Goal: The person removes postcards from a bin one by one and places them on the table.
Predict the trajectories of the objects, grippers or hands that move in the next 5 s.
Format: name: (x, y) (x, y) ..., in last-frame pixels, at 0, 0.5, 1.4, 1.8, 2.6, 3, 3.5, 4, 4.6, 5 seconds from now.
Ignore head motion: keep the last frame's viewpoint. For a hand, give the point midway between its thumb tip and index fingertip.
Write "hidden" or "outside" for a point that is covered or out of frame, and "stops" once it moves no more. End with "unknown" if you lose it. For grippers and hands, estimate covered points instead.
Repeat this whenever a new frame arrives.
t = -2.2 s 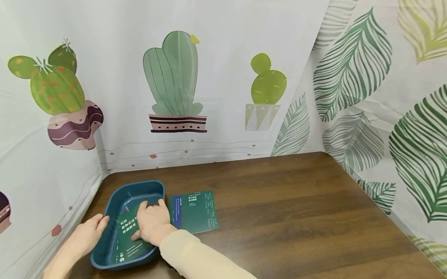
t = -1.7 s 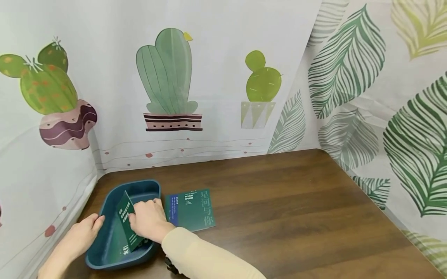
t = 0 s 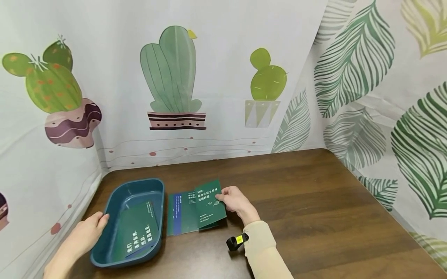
green postcard with small white text and doodles: (210, 204) (203, 208) (203, 207) (206, 207) (206, 209) (205, 214) stops
green postcard with four lines of bold white text: (136, 231) (136, 231) (136, 231) (136, 231) (136, 231) (136, 231) (136, 231) (136, 231) (116, 244) (116, 244)
right hand: (212, 198) (210, 201) (212, 200) (213, 201) (213, 198) (206, 190) (159, 201) (129, 219) stops

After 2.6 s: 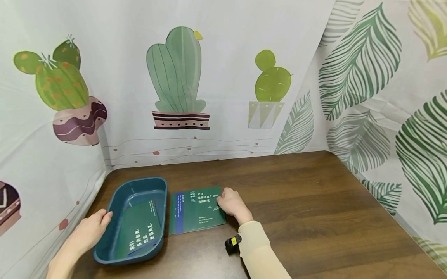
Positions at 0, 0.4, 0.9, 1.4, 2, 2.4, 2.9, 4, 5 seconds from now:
green postcard with four lines of bold white text: (139, 229) (139, 229) (139, 229) (139, 229) (130, 233) (130, 232) (135, 228) (192, 198) (218, 206)
right hand: (216, 198) (209, 190) (162, 200) (132, 217) (129, 221) (130, 219) (136, 202) (196, 189) (218, 197)

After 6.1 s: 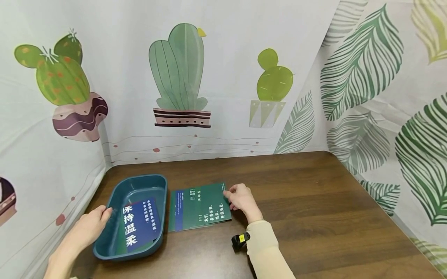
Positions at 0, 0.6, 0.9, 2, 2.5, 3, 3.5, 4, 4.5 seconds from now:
blue postcard with a row of four large white characters: (141, 224) (141, 224) (141, 224) (141, 224) (141, 224) (138, 224) (136, 225) (135, 221) (138, 203)
right hand: (221, 191) (224, 185) (219, 182) (144, 206) (127, 210) (132, 207) (129, 216) (131, 200) (137, 190)

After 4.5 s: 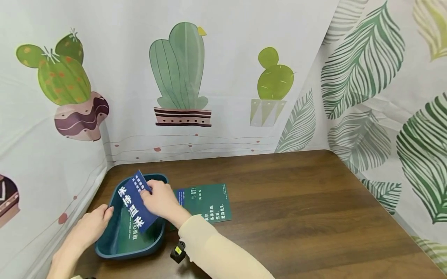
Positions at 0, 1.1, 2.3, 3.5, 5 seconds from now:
blue postcard with a row of four large white characters: (139, 201) (224, 192) (222, 200) (222, 202) (219, 204)
right hand: (139, 189) (225, 179) (226, 185) (229, 186) (152, 201)

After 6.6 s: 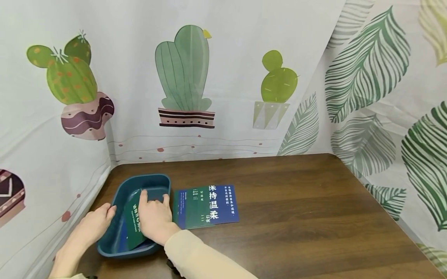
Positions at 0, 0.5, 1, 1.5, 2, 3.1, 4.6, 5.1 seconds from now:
green postcard with two centered lines of white text: (135, 222) (135, 200) (177, 181) (225, 184) (236, 195) (231, 201) (230, 205) (230, 205)
right hand: (138, 206) (138, 193) (182, 175) (228, 179) (240, 186) (238, 189) (180, 193) (142, 221)

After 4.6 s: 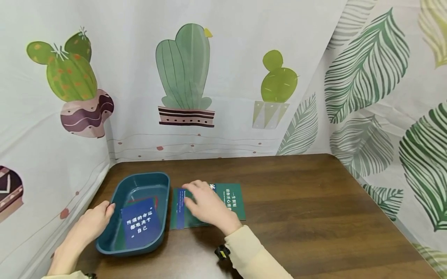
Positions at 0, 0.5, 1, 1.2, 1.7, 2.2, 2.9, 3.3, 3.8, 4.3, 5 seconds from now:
blue postcard with a three-line white quote: (140, 223) (140, 223) (139, 224) (138, 222) (137, 224) (136, 219) (138, 203) (164, 184) (217, 182) (240, 191) (238, 198)
right hand: (179, 191) (141, 219) (131, 217) (128, 219) (131, 209) (138, 207) (137, 199) (167, 177) (218, 174) (241, 186) (240, 194)

